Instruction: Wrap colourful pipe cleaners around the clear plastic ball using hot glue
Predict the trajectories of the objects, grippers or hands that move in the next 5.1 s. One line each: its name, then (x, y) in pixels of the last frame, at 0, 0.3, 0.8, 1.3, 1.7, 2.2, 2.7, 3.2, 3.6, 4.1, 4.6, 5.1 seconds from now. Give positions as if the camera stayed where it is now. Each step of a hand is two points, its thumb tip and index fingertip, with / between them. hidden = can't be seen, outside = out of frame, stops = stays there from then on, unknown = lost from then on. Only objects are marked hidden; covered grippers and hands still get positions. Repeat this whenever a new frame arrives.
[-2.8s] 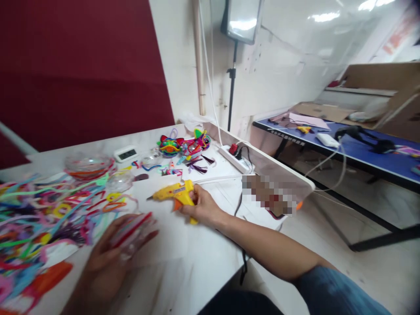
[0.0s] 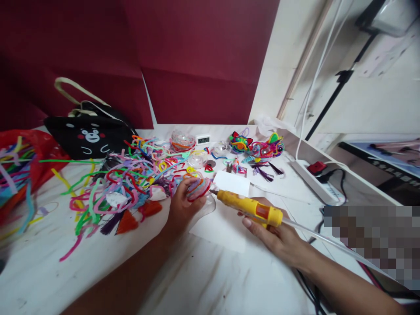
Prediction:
yellow hot glue gun: (251, 208) (249, 210) (248, 208) (248, 208) (249, 205) (248, 206) (250, 203) (250, 204) (249, 205) (252, 200) stops
right hand: (242, 221)/(238, 213) (242, 222)/(238, 217) (242, 220)/(242, 222) (243, 221)/(244, 221) (244, 219)/(245, 218) (245, 219)/(242, 216) (246, 215)/(246, 216) (248, 214)/(247, 218) (246, 219)/(243, 222) (248, 212)/(250, 214) (249, 209)/(247, 212) (248, 213)/(246, 214)

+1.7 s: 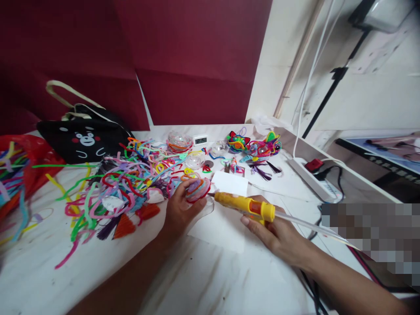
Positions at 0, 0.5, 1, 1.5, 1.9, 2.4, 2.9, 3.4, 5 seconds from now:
yellow hot glue gun: (246, 206) (246, 207) (247, 204) (247, 204) (246, 206) (249, 201) stops
right hand: (242, 220)/(242, 218) (242, 219)/(239, 217) (244, 215)/(244, 216) (245, 215)/(245, 219) (243, 220)/(241, 223) (246, 212)/(248, 215) stops

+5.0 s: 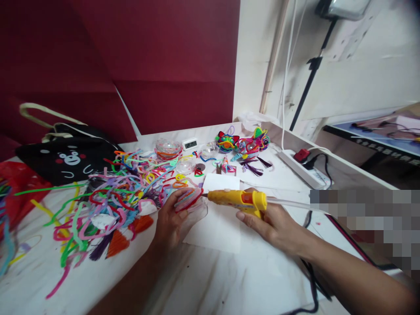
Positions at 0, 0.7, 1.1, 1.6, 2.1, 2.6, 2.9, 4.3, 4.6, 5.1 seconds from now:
clear plastic ball wrapped with pipe cleaners: (190, 203) (186, 198) (188, 201) (191, 205) (197, 210) (197, 210) (200, 211) (204, 215) stops
yellow hot glue gun: (239, 199) (241, 186) (230, 203) (232, 209) (230, 212) stops
left hand: (190, 208)/(188, 191) (184, 201)/(182, 188) unknown
right hand: (235, 213)/(238, 217) (232, 203)/(241, 206) (223, 216)/(237, 222) (236, 203)/(240, 209) (213, 218)/(218, 220) (215, 216)/(218, 223) (218, 213)/(220, 221) (210, 224)/(229, 203) (213, 230)/(223, 197) (215, 225)/(224, 199)

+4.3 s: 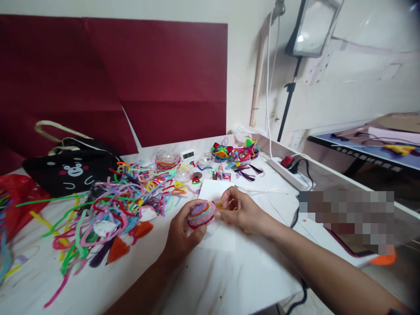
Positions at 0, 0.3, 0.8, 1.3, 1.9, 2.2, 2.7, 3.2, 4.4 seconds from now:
left hand: (206, 224)/(204, 204) (208, 225)/(204, 204) (203, 227)/(203, 205) (210, 224)/(207, 206) (208, 225)/(205, 208) (208, 225)/(205, 208) (210, 227)/(206, 210) (209, 230)/(207, 211) (207, 233)/(207, 212)
right hand: (207, 220)/(224, 203) (210, 221)/(219, 199) (211, 220)/(220, 200) (210, 220)/(222, 202) (208, 219)/(220, 205) (210, 225)/(218, 204) (209, 227)/(220, 207) (212, 228)/(221, 208) (216, 231)/(222, 207)

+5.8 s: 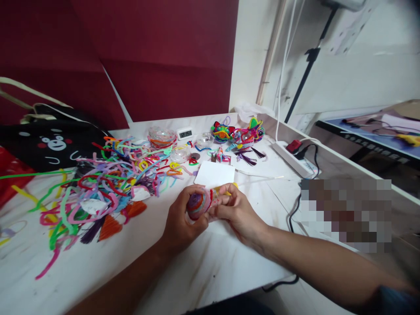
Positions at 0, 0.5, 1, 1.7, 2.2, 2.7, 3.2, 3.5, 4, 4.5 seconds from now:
clear plastic ball wrapped with pipe cleaners: (200, 204) (197, 199) (196, 203) (187, 191) (187, 189) (209, 209) (200, 204) (197, 209) (194, 208) (193, 209)
yellow hot glue gun: (233, 186) (233, 186) (233, 186) (226, 193) (227, 190) (231, 179) (250, 144) (252, 163) (255, 180) (252, 185)
left hand: (203, 214)/(203, 195) (199, 206)/(198, 188) (200, 214)/(197, 189) (193, 200)/(186, 181) (189, 199)/(184, 181) (209, 223)/(212, 200) (201, 217)/(201, 192) (196, 225)/(202, 197) (195, 223)/(197, 193) (196, 225)/(196, 194)
right hand: (204, 213)/(221, 194) (217, 187)/(223, 186) (217, 180)/(222, 189) (232, 195)/(236, 191) (233, 200)/(231, 183) (237, 188)/(242, 175) (250, 164)/(255, 156) (248, 186)/(256, 179) (252, 201)/(252, 189) (253, 203)/(251, 195)

